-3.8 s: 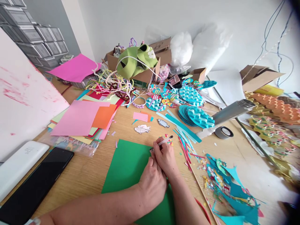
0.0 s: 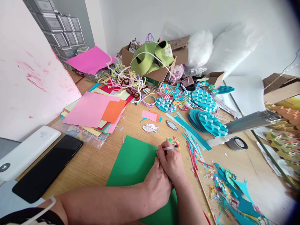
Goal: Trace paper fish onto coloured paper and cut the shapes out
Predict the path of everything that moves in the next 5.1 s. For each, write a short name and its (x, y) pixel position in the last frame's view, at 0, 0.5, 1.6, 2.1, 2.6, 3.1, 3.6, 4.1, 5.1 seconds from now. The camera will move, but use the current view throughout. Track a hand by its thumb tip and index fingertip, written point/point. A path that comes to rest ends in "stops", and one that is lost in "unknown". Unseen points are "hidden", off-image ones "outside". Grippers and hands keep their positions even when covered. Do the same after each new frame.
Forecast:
white pen: (168, 148) (169, 148) (168, 149) (168, 149) (205, 159) (179, 176) (177, 179) (178, 177) (195, 148)
white paper fish template: hidden hidden hidden hidden (167, 155) (167, 155) (167, 155) (164, 154) (179, 135)
left hand: (170, 181)/(174, 167) (170, 182)/(173, 168) (171, 181)/(174, 169) (170, 181)/(174, 168) (174, 179)/(171, 161) (165, 165)/(168, 159) (161, 164)/(167, 159) (147, 150)/(153, 142) (145, 148)/(151, 141)
right hand: (160, 147)/(161, 152) (160, 147)/(162, 152) (160, 147)/(160, 152) (160, 148)/(161, 152) (197, 148)/(192, 146) (178, 163)/(173, 159) (174, 161)/(171, 159) (175, 160)/(171, 158) (186, 145)/(186, 138)

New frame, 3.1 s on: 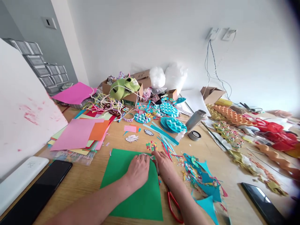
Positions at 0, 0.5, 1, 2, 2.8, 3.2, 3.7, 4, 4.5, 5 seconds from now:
white pen: (157, 169) (157, 173) (157, 170) (163, 144) (158, 140) (155, 138) (165, 166) hidden hidden hidden
white paper fish template: (150, 156) (150, 156) (145, 156) (152, 138) (148, 130) (148, 131) stops
left hand: (145, 164)/(148, 159) (142, 162)/(146, 158) (130, 155)/(134, 148) stops
right hand: (155, 158)/(151, 157) (153, 159)/(151, 159) (153, 158)/(150, 158) (157, 144)/(156, 138) (152, 133)/(150, 128) (153, 136)/(152, 132) (165, 161)/(160, 158) (161, 161)/(156, 154) (151, 159)/(153, 155) (152, 154)/(153, 149)

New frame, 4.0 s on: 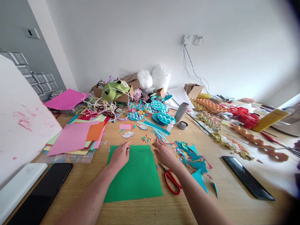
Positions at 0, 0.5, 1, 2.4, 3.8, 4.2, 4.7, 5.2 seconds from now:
green paper sheet: (133, 171) (133, 171) (135, 168) (136, 138) (118, 128) (121, 129) (124, 131) (125, 131)
red-handled scissors: (170, 178) (170, 178) (170, 178) (170, 178) (156, 153) (153, 157) stops
left hand: (128, 149)/(131, 142) (128, 150)/(131, 143) (128, 150)/(131, 143) (125, 141)/(126, 136) (112, 135)/(110, 130) (114, 136)/(112, 130) (117, 137)/(114, 131) (118, 138)/(116, 132)
right hand: (156, 149)/(152, 144) (148, 149)/(150, 146) (148, 145)/(149, 141) (160, 148)/(163, 147) (150, 154)/(152, 153) (147, 158)/(152, 160) stops

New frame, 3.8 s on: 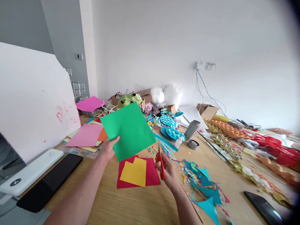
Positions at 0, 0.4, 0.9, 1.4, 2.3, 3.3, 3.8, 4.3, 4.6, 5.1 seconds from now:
green paper sheet: (128, 131) (130, 133) (133, 135) (133, 135) (134, 136) (135, 137) stops
red-handled scissors: (160, 162) (156, 167) stops
left hand: (121, 136)/(120, 132) (123, 138)/(121, 133) (125, 139)/(123, 134) (126, 140)/(124, 135) (126, 140)/(125, 135) stops
right hand: (154, 162)/(156, 163) (150, 167)/(155, 171) stops

